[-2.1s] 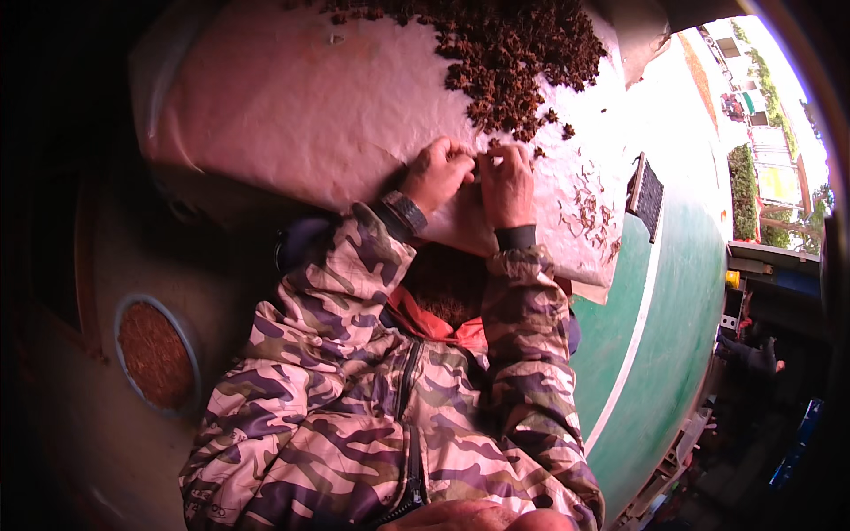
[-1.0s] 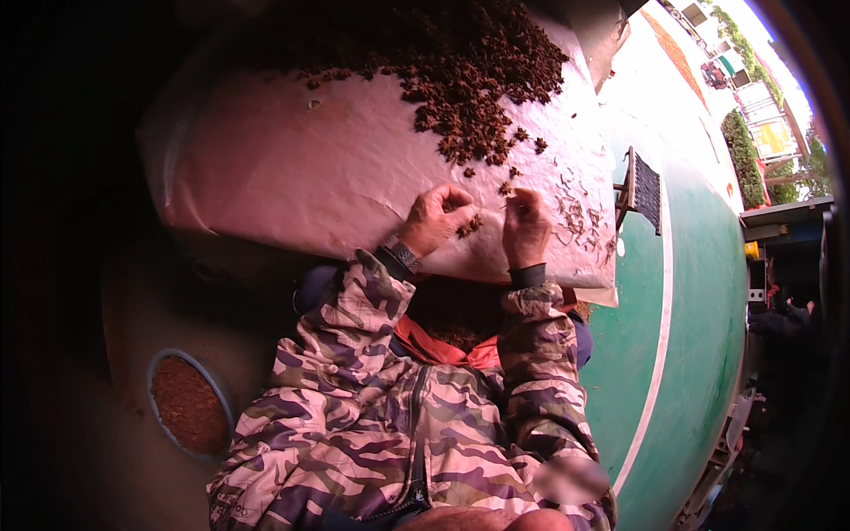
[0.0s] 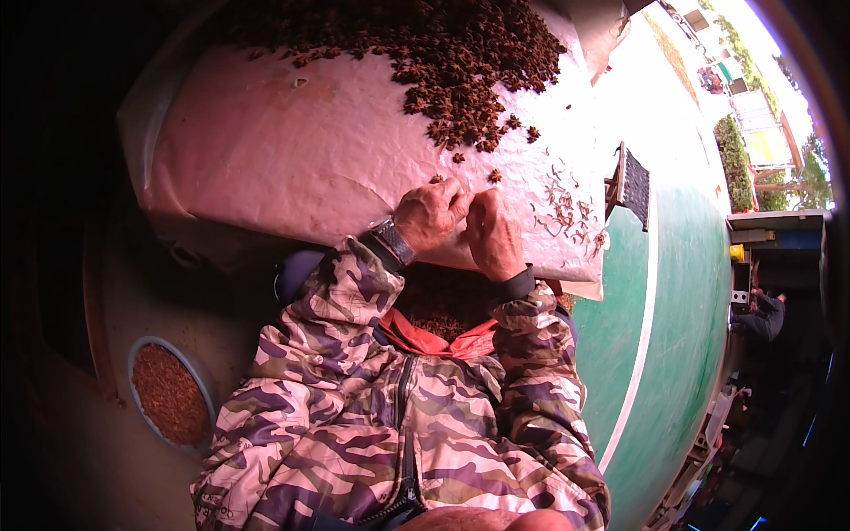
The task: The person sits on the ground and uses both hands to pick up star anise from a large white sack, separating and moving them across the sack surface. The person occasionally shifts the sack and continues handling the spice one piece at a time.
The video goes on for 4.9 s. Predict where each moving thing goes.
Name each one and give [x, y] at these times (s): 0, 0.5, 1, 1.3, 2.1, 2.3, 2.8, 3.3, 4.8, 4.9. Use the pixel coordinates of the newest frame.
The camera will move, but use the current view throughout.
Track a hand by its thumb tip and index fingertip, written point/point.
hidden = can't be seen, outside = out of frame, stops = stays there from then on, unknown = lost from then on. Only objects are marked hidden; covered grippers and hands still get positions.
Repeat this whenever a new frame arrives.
left hand: [472, 197]/[458, 195] [478, 216]/[468, 187] [480, 252]/[480, 228] [479, 263]/[478, 247] [472, 197]/[472, 187] [471, 205]/[474, 188] [459, 179]/[456, 180] [459, 191]/[463, 186] [449, 194]/[447, 193] [453, 196]/[452, 192]
right hand: [471, 208]/[477, 206] [550, 181]/[557, 169] [481, 166]/[483, 147] [480, 211]/[485, 193] [487, 180]/[488, 178] [481, 200]/[480, 196] [498, 192]/[504, 190] [507, 176]/[512, 173] [481, 213]/[486, 204] [478, 209]/[484, 207]

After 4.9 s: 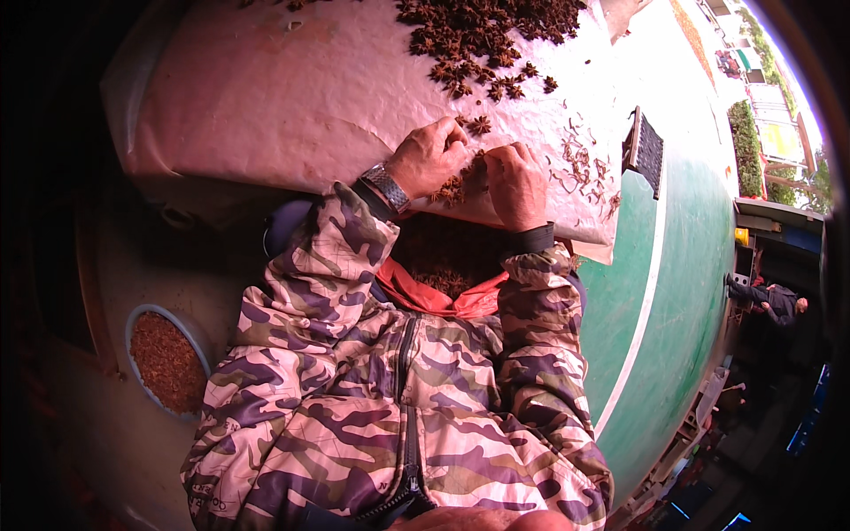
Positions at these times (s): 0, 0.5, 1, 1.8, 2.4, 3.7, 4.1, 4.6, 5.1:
left hand: [461, 142]/[460, 137] [472, 148]/[467, 134] [478, 151]/[470, 147] [467, 167]/[461, 154] [473, 170]/[467, 157] [484, 214]/[480, 197] [498, 232]/[498, 219] [462, 145]/[457, 135] [458, 146]/[470, 124]
right hand: [488, 157]/[495, 156] [494, 157]/[497, 153] [496, 151]/[499, 149] [497, 160]/[503, 161] [522, 180]/[526, 175] [546, 163]/[551, 159] [506, 178]/[514, 179] [470, 196]/[478, 188] [465, 183]/[467, 166]

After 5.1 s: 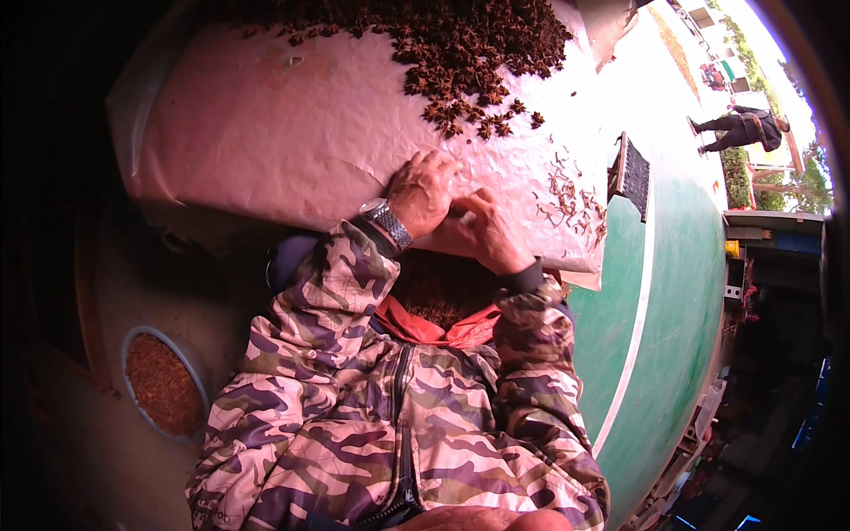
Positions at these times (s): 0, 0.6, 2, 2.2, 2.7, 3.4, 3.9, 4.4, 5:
left hand: [449, 183]/[460, 162] [485, 262]/[495, 253] [461, 198]/[458, 188] [464, 212]/[467, 198] [465, 218]/[462, 208] [473, 203]/[468, 185] [479, 215]/[483, 208] [464, 205]/[460, 191] [468, 208]/[473, 195]
right hand: [455, 219]/[457, 202] [474, 95]/[494, 74] [463, 219]/[466, 207] [470, 219]/[473, 200] [502, 203]/[504, 198] [494, 177]/[499, 175] [494, 197]/[499, 196] [535, 192]/[544, 187] [481, 200]/[479, 202]

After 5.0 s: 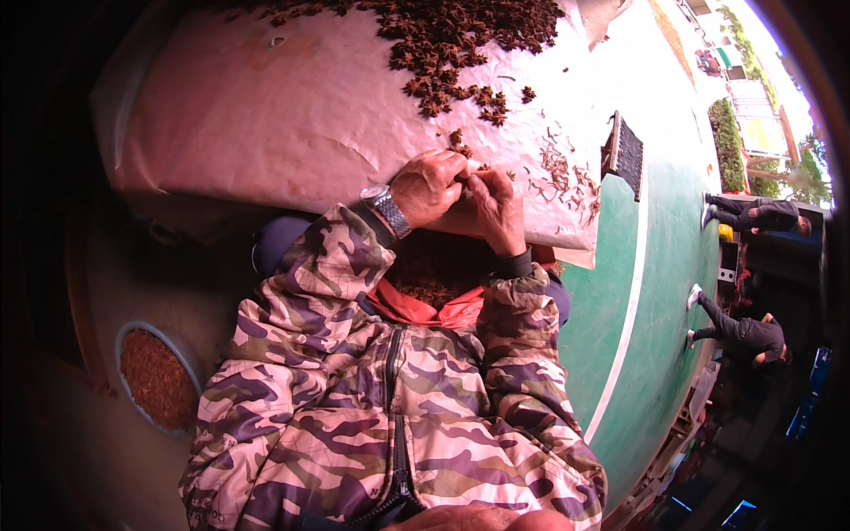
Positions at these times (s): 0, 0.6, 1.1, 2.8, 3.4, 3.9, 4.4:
small bunch of star anise: [491, 106] [491, 106] [491, 106] [491, 106] [482, 155] [474, 167] hidden
left hand: [459, 186]/[464, 172] [480, 190]/[479, 177] [483, 227]/[485, 219] [448, 175]/[458, 150] [458, 176]/[461, 167] [450, 156]/[450, 146] [450, 150]/[450, 137]
right hand: [472, 178]/[470, 179] [493, 174]/[486, 181] [489, 199]/[482, 205] [475, 159]/[482, 150] [478, 173]/[483, 158] [490, 140]/[493, 127] [476, 149]/[477, 146]

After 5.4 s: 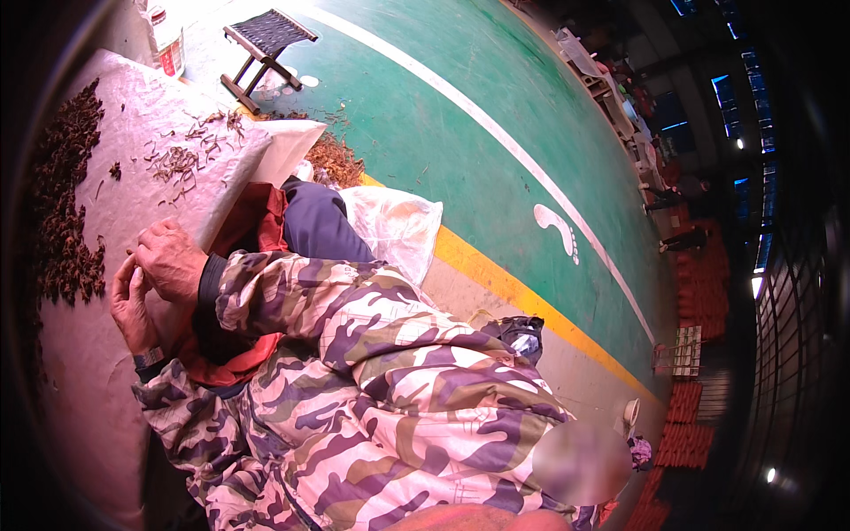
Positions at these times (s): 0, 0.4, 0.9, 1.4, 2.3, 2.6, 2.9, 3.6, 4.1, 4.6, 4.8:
left hand: [136, 271]/[133, 257] [147, 267]/[141, 253] [138, 269]/[133, 255] [113, 290]/[110, 279] [129, 279]/[118, 269] [139, 275]/[129, 262] [135, 276]/[128, 265] [125, 280]/[119, 268] [128, 278]/[125, 267] [112, 281]/[107, 275] [124, 270]/[121, 268]
right hand: [147, 277]/[145, 261] [152, 265]/[149, 253] [145, 232]/[149, 223] [167, 190]/[173, 182] [152, 237]/[161, 227] [154, 237]/[162, 227] [153, 237]/[161, 228] [154, 236]/[161, 228] [165, 232]/[171, 223] [185, 201]/[193, 196] [169, 214]/[170, 197]

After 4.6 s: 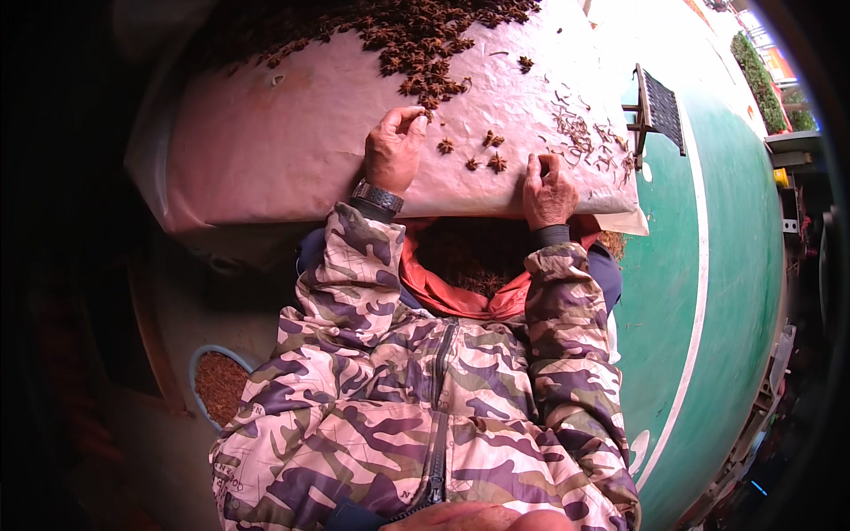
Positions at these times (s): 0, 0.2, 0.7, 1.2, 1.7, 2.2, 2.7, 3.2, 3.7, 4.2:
small bunch of star anise: [487, 154] [487, 154] [487, 154] [487, 154] [487, 154] [491, 172] hidden hidden hidden hidden
left hand: [424, 119]/[423, 110] [445, 130]/[443, 124] [465, 135]/[463, 127] [440, 130]/[444, 118] [449, 134]/[457, 114] [461, 147]/[467, 128] [492, 213]/[505, 204] [460, 153]/[466, 145] [443, 123]/[445, 118] [445, 125]/[447, 120]
right hand: [532, 158]/[538, 162] [518, 151]/[529, 143] [492, 139]/[497, 136] [465, 134]/[475, 135] [527, 138]/[536, 140] [529, 142]/[537, 143] stops

